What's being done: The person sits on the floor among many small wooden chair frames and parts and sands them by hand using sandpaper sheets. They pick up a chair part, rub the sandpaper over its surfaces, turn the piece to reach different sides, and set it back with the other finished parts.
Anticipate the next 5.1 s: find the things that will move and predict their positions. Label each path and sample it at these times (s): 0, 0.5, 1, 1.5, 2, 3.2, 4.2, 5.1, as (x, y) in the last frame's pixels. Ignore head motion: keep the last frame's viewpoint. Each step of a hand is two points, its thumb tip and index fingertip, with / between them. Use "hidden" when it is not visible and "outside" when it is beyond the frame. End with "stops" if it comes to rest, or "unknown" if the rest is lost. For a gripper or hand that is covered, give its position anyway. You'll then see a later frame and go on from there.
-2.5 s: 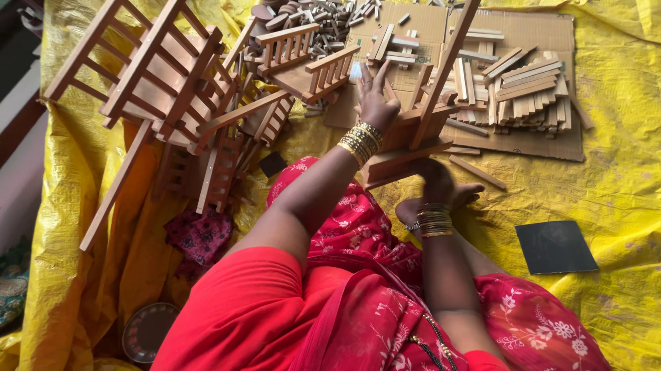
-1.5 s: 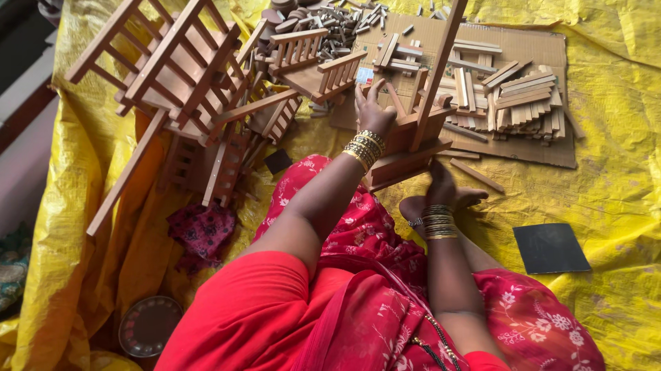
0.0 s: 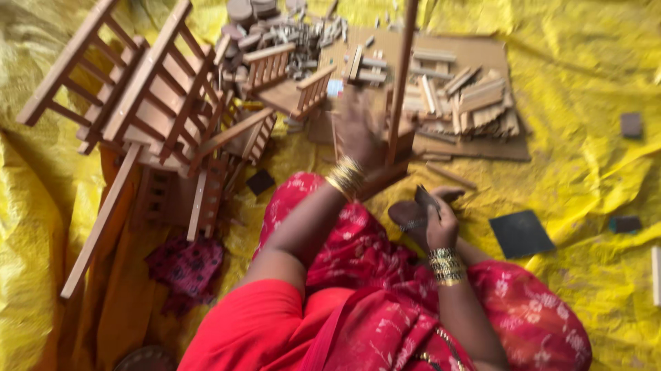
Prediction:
wooden frame with slatted sides and long pole: (388, 153) (375, 155) (409, 143) (391, 149) (374, 158) (377, 164) (368, 162) (369, 163)
small dark sandpaper piece: (426, 199) (441, 188) (449, 189) (452, 201) (452, 211) (414, 191) (392, 182) (410, 209)
left hand: (387, 116)/(374, 91) (426, 109)/(418, 108) (393, 65)/(394, 89) (355, 81)/(360, 95) (347, 120)/(353, 119) (349, 125)/(360, 123) (333, 122)/(349, 122) (336, 123)/(346, 121)
right hand: (430, 202)/(430, 192) (446, 190)/(449, 179) (454, 188)/(457, 179) (457, 201)/(462, 191) (458, 215)/(463, 206) (416, 198)/(420, 184) (395, 200)/(398, 178) (406, 221)/(412, 201)

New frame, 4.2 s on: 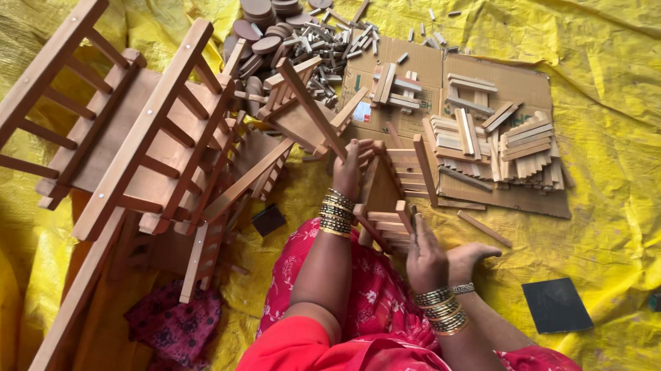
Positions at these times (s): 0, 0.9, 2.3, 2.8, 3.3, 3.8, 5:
small dark sandpaper piece: (414, 218) (425, 242) (416, 224) (422, 234) (427, 244) (425, 237) (423, 230)
left hand: (353, 142)/(370, 143) (356, 143)/(366, 140) (351, 143)/(360, 139) (353, 144)/(362, 140) (354, 146)/(362, 140) (349, 142)/(361, 140) (342, 145)/(353, 142)
right hand: (415, 239)/(422, 216) (420, 256)/(428, 234) (416, 249)/(420, 225) (419, 251)/(424, 229) (422, 260)/(430, 239) (419, 255)/(428, 233) (426, 251)/(431, 229)

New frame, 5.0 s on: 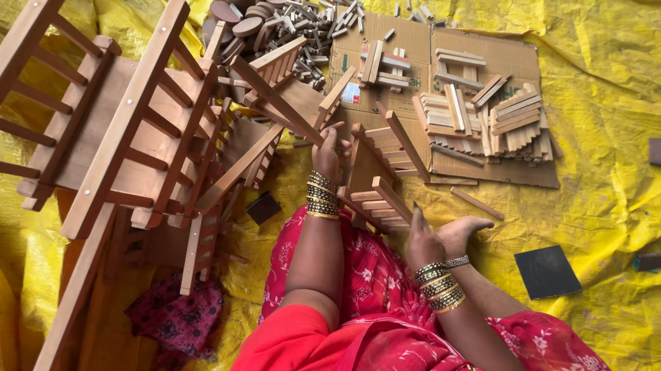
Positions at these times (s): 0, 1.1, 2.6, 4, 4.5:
small dark sandpaper piece: (416, 209) (403, 195) (425, 211) (427, 213) hidden
right hand: (420, 229)/(425, 207) (407, 221)/(410, 195) (432, 229)/(441, 210) (423, 230)/(428, 208) (398, 246)/(389, 230)

